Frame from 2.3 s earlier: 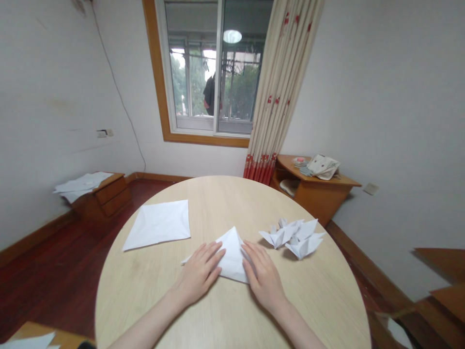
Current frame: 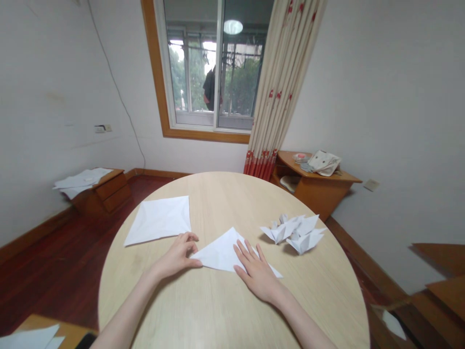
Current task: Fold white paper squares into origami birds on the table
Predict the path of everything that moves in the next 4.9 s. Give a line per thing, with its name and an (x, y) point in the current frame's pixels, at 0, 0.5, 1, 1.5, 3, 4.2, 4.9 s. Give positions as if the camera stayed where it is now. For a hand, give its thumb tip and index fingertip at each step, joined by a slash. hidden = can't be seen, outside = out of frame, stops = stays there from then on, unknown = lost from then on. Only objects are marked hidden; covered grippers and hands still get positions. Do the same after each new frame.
left hand: (203, 262)/(196, 258) (198, 259)/(190, 262) (204, 260)/(198, 252) (196, 261)/(198, 238) (213, 259)/(216, 240) (213, 255)/(215, 233) (210, 248)/(212, 230)

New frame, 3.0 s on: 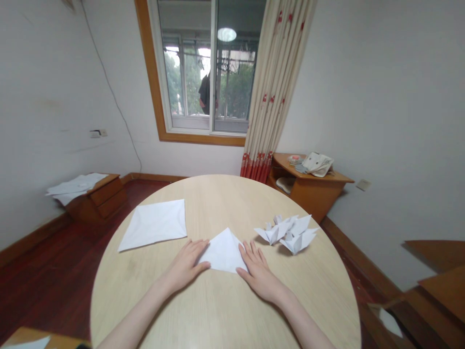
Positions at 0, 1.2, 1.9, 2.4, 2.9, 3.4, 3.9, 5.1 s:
white square origami paper: (226, 254) (225, 249) (224, 252) (224, 255) (224, 279) (225, 279) (223, 278) (217, 268)
left hand: (208, 262)/(211, 243) (208, 258)/(210, 236) (205, 251)/(207, 233) (200, 243)/(205, 233) (206, 255)/(209, 240) (208, 272)/(212, 273) (195, 254)/(198, 250) (193, 251)/(192, 233)
right hand: (239, 268)/(239, 245) (239, 264)/(238, 238) (247, 253)/(242, 235) (250, 249)/(244, 238) (246, 253)/(240, 245) (250, 256)/(241, 250) (237, 281)/(225, 278) (227, 288)/(221, 267)

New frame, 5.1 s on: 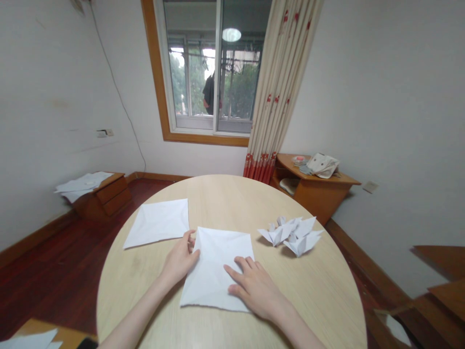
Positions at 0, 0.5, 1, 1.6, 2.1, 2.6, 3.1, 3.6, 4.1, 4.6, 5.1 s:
white square origami paper: (220, 268) (218, 266) (216, 264) (216, 263) (217, 263) (219, 265) (221, 268) (231, 275) (235, 279) (233, 281) (231, 281)
left hand: (196, 250)/(196, 233) (200, 247)/(201, 228) (201, 243)/(203, 228) (201, 244)/(203, 228) (202, 244)/(205, 230) (201, 245)/(205, 230) (204, 249)/(210, 234) (204, 268)/(222, 257) (220, 277)/(227, 273) stops
right hand: (229, 288)/(224, 267) (225, 284)/(222, 264) (222, 281)/(219, 261) (214, 288)/(211, 265) (223, 280)/(219, 259) (237, 269)/(232, 241) (235, 262)/(237, 238) (257, 243)/(251, 232) (247, 252)/(239, 245) (240, 268)/(233, 262) (230, 277)/(228, 255)

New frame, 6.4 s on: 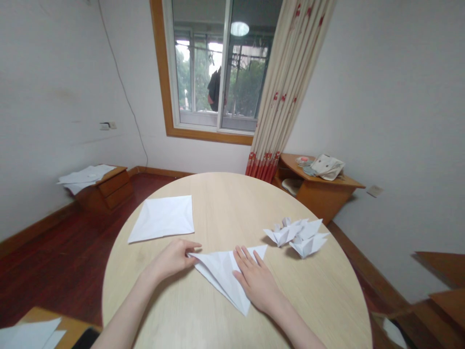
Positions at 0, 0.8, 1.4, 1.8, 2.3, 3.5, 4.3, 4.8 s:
left hand: (195, 259)/(203, 252) (211, 268)/(213, 248) (225, 283)/(230, 261) (224, 284)/(229, 262) (194, 264)/(207, 253) (181, 263)/(197, 254) (222, 280)/(230, 260) (223, 289)/(229, 260)

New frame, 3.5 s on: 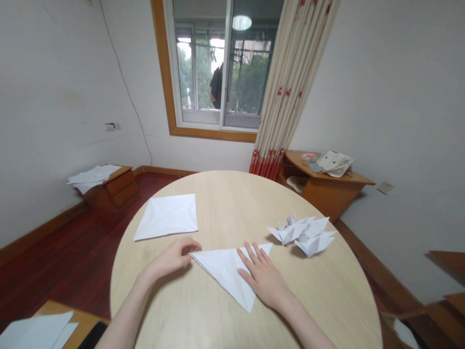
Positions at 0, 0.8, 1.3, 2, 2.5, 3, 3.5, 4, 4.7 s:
white square origami paper: (233, 272) (235, 271) (235, 270) (236, 274) (238, 269) (225, 265) (225, 261) (232, 259) (233, 256)
left hand: (185, 261)/(201, 252) (226, 278)/(234, 258) (227, 287)/(233, 258) (228, 295)/(229, 260) (226, 279)/(228, 260) (210, 249)/(211, 225) (205, 248)/(219, 238) (229, 298)/(225, 273) (228, 295)/(220, 286)

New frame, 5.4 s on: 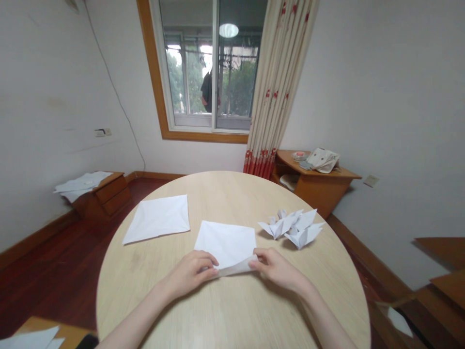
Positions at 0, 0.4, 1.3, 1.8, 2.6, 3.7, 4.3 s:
left hand: (220, 270)/(216, 278) (220, 275)/(219, 277) (216, 280)/(219, 259) (216, 280)/(222, 256) (228, 280)/(226, 266) (223, 271)/(225, 259) (222, 269)/(230, 259)
right hand: (249, 262)/(255, 271) (251, 245)/(256, 254) (242, 251)/(241, 232) (237, 255)/(243, 230) (237, 245)/(234, 225) (233, 253)/(233, 227) (235, 251)/(237, 224)

